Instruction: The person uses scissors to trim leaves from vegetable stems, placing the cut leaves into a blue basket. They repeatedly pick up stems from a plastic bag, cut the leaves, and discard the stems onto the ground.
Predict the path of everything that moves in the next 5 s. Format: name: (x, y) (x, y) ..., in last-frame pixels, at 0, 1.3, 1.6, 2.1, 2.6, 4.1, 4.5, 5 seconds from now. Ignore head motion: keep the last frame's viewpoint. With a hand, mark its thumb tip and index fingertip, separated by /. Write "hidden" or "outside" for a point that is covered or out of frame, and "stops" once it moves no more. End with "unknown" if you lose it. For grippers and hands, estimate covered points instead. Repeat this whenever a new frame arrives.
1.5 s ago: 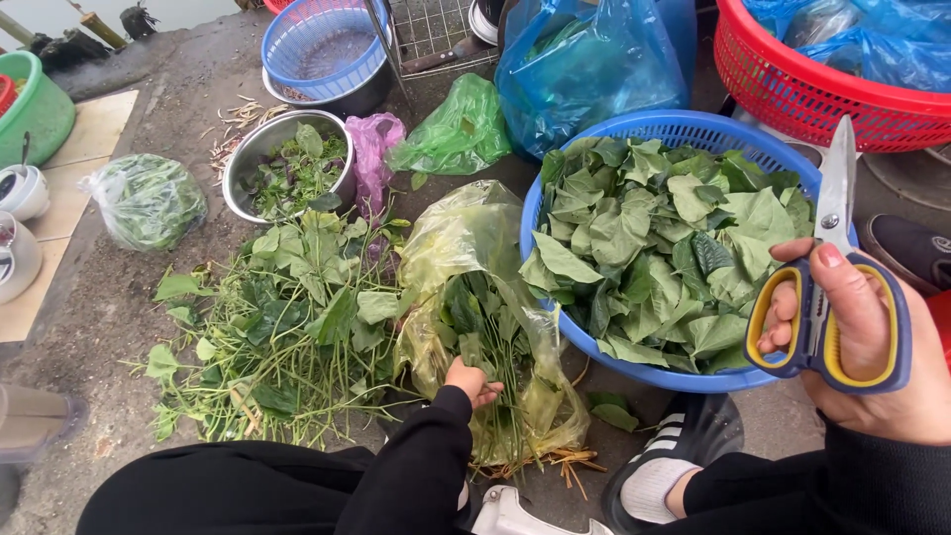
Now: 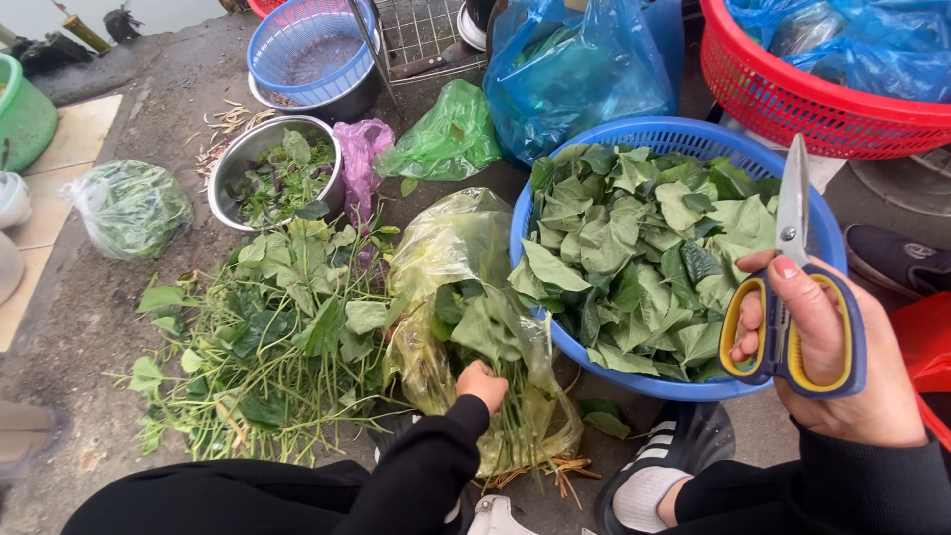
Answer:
blue and yellow handled scissors: (786, 285) (787, 292) (744, 285) (633, 305) (609, 324) (649, 300) (699, 265) (683, 268)
forked green stem with large leaves: (484, 339) (435, 180) (515, 177) (522, 187) (519, 198) (540, 193) (540, 202) (520, 180)
left hand: (498, 385)/(489, 381) (343, 248)/(352, 250) (467, 219)/(467, 228) (474, 203)/(483, 204) (477, 212)/(485, 220) (497, 210)/(508, 222) (494, 217)/(502, 229) (471, 201)/(487, 213)
right hand: (777, 263)/(742, 265) (767, 276)/(733, 280) (721, 282)/(700, 277) (621, 302)/(595, 314) (604, 332)/(573, 341) (626, 299)/(609, 306) (687, 256)/(657, 271) (681, 252)/(642, 278)

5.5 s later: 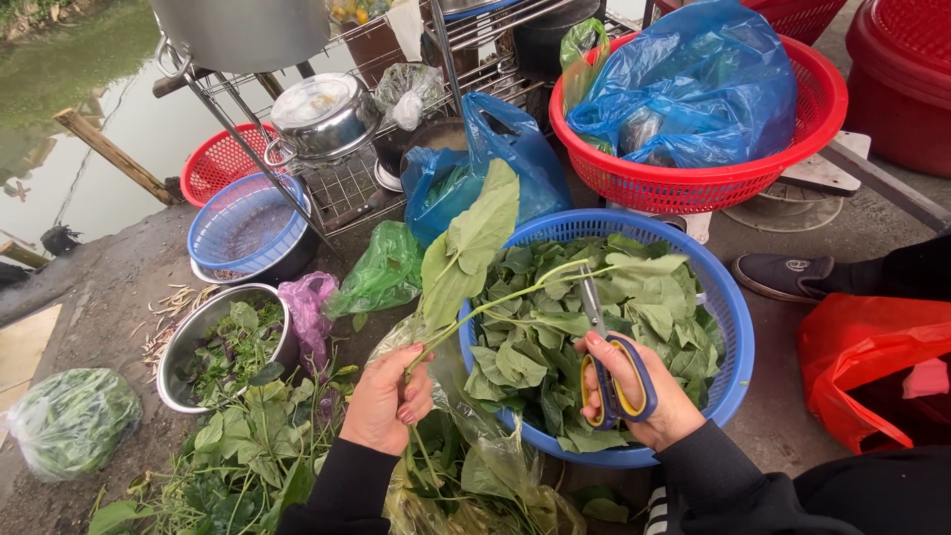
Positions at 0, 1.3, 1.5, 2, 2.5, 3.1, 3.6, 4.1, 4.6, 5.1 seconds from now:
blue and yellow handled scissors: (602, 342) (556, 396) (554, 397) (596, 373) (562, 383) (562, 387) (574, 366) (580, 367) stops
forked green stem with large leaves: (459, 321) (442, 311) (451, 314) (462, 334) (474, 342) (475, 346) (474, 347) (480, 355) stops
left hand: (420, 348)/(433, 359) (408, 338)/(424, 348) (415, 343)/(431, 353) (434, 350)/(442, 360) (457, 364)/(443, 392) (466, 371)/(450, 399) (462, 371)/(453, 394) (459, 374)/(462, 383) (467, 382)/(474, 395) (462, 375)/(459, 393)
right hand: (586, 335)/(575, 354) (567, 377)/(522, 408) (564, 376)/(520, 411) (580, 360)/(565, 382) (554, 383)/(537, 402) (543, 389)/(548, 408) (571, 362)/(549, 383) (598, 349)/(548, 380) (597, 347)/(552, 372) (581, 350)/(563, 379)

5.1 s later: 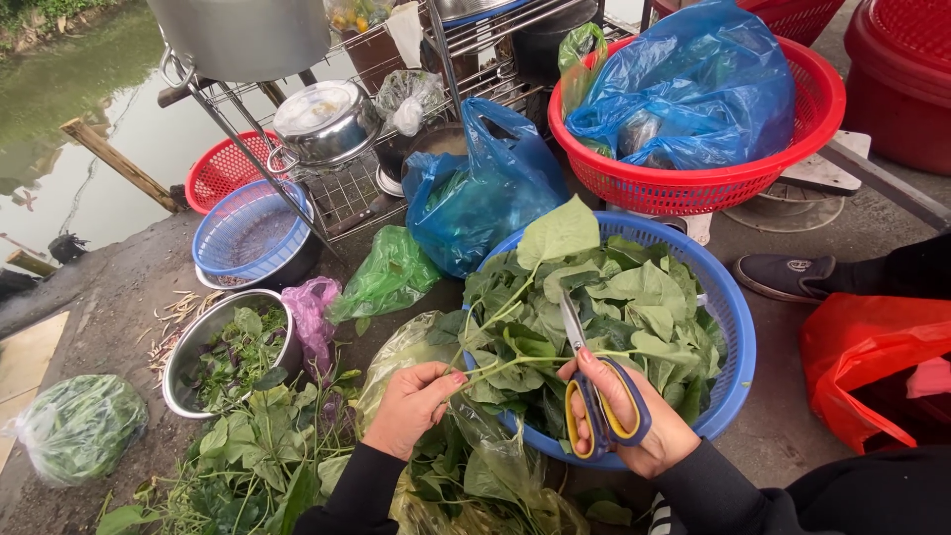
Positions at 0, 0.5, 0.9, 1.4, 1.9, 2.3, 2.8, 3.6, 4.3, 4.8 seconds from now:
blue and yellow handled scissors: (585, 366) (594, 358) (600, 353) (627, 334) (620, 339) (568, 372) (530, 407) (593, 365) (598, 368) (600, 373)
forked green stem with large leaves: (483, 357) (487, 366) (482, 355) (477, 348) (431, 358) (335, 404) (332, 410) hidden hidden hidden
long branching green stem: hidden hidden hidden hidden hidden hidden hidden hidden (506, 488) (435, 484)
left hand: (463, 376)/(460, 394) (468, 387)/(455, 412) (455, 379)/(448, 394) (451, 367)/(450, 351) (400, 380)/(392, 361) (293, 434)/(282, 418) (301, 443)/(295, 424) (301, 493)/(272, 498) (526, 503)/(526, 517) (445, 508)/(441, 511)
right hand: (579, 350)/(562, 379) (579, 350)/(570, 375) (582, 350)/(571, 369) (630, 315)/(598, 337) (620, 318)/(590, 340) (570, 353)/(543, 382) (516, 408)/(511, 428) (577, 346)/(565, 366) (584, 350)/(569, 369) (586, 357)/(572, 378)

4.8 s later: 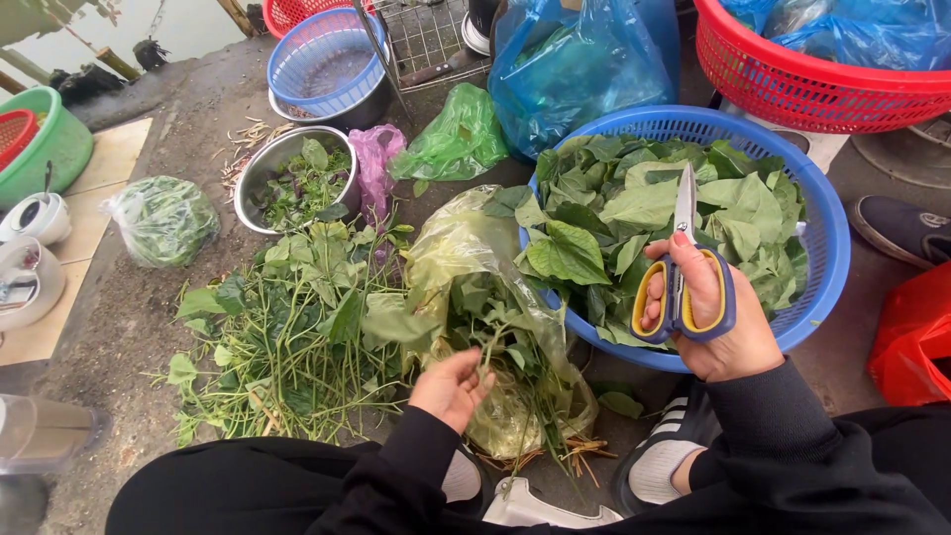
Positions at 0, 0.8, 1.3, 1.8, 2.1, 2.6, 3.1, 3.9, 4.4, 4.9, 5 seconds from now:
blue and yellow handled scissors: (682, 253) (690, 255) (695, 267) (704, 230) (651, 232) (656, 239) (667, 230) (682, 229) (677, 242) (719, 232) (720, 228)
long branching green stem: (473, 330) (427, 319) (454, 238) (499, 158) (543, 172) (553, 174) (552, 170) (568, 195) (560, 188) (554, 196) (555, 195)
left hand: (478, 351)/(473, 354) (331, 377)/(359, 340) (337, 287)/(359, 301) (444, 229)/(456, 235) (477, 240)/(480, 239) (487, 245)/(486, 244) (471, 239)/(490, 244) (476, 255)/(491, 264) (473, 251)/(484, 253) (473, 254)/(476, 261) (475, 256)/(473, 268)
right hand: (674, 232)/(647, 253) (685, 234)/(653, 254) (696, 233)/(663, 253) (707, 233)/(659, 230) (652, 234)/(612, 245) (644, 233)/(619, 252) (684, 226)/(623, 237) (697, 221)/(638, 232) (657, 242)/(641, 255) (702, 229)/(675, 240) (699, 229)/(684, 245)

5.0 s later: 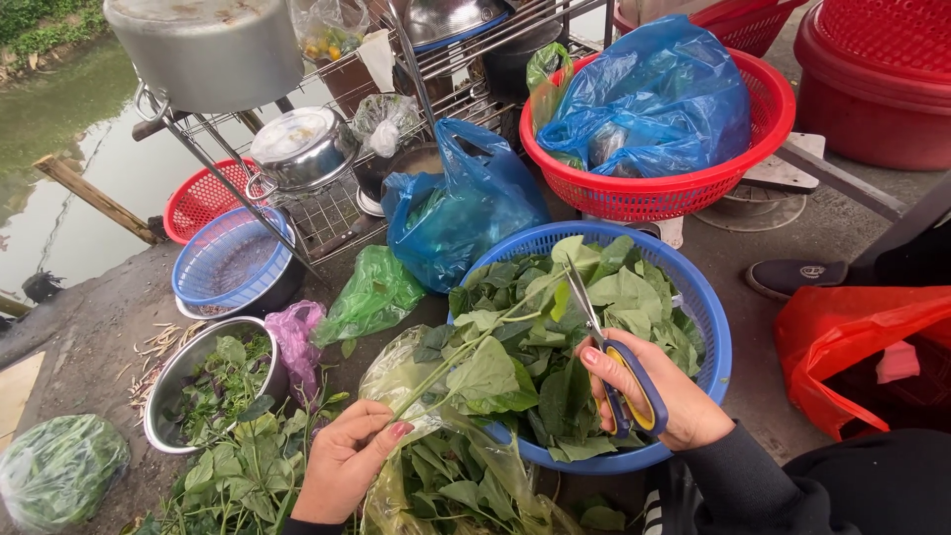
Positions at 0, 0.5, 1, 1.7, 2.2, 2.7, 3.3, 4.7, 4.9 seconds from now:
blue and yellow handled scissors: (600, 345) (612, 334) (596, 340) (590, 347) (536, 434) (556, 402) (554, 381) (578, 363) (560, 379)
long branching green stem: (464, 346) (448, 343) (461, 353) (446, 322) (455, 327) (494, 314) (493, 310) (429, 300) (427, 302)
left hand: (406, 428)/(408, 439) (394, 423)/(400, 424) (403, 432)/(403, 444) (384, 416)/(400, 408) (418, 400)/(427, 396) (460, 376)/(468, 379) (443, 390)/(455, 394) (395, 384)/(410, 390) (393, 387)/(410, 393)
right hand: (583, 352)/(581, 364) (610, 324)/(581, 343) (603, 326)/(568, 352) (603, 341)/(558, 359) (534, 449)/(523, 461) (538, 409)/(557, 430) (555, 392)/(534, 402) (569, 355)/(553, 382) (569, 367)/(533, 398)

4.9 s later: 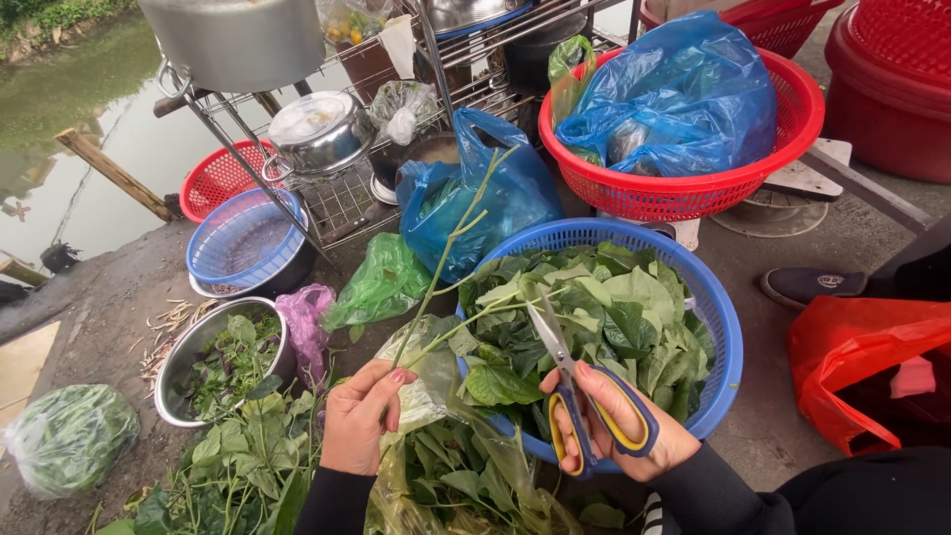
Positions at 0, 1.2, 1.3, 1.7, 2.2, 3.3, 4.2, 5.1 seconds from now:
blue and yellow handled scissors: (569, 373) (565, 371) (566, 366) (584, 356) (603, 358) (608, 356) (566, 446) (581, 414)
long branching green stem: (438, 290) (404, 299) (403, 300) (386, 300) (175, 468) hidden hidden hidden
thin green stem with small leaves: hidden hidden hidden hidden hidden (507, 484) (422, 404) (491, 293)
left hand: (401, 372)/(417, 379) (372, 366)/(384, 366) (371, 367)/(384, 367) (359, 374)/(371, 377) outside (535, 503)/(539, 510) (415, 428)/(419, 422) (483, 330)/(485, 329)
right hand: (579, 361)/(541, 391) (564, 360)/(540, 392) (565, 356)/(544, 388) (567, 344)/(561, 371) (595, 332)/(577, 356) (601, 332)/(584, 355) (556, 476)/(546, 466) (575, 426)/(551, 428)

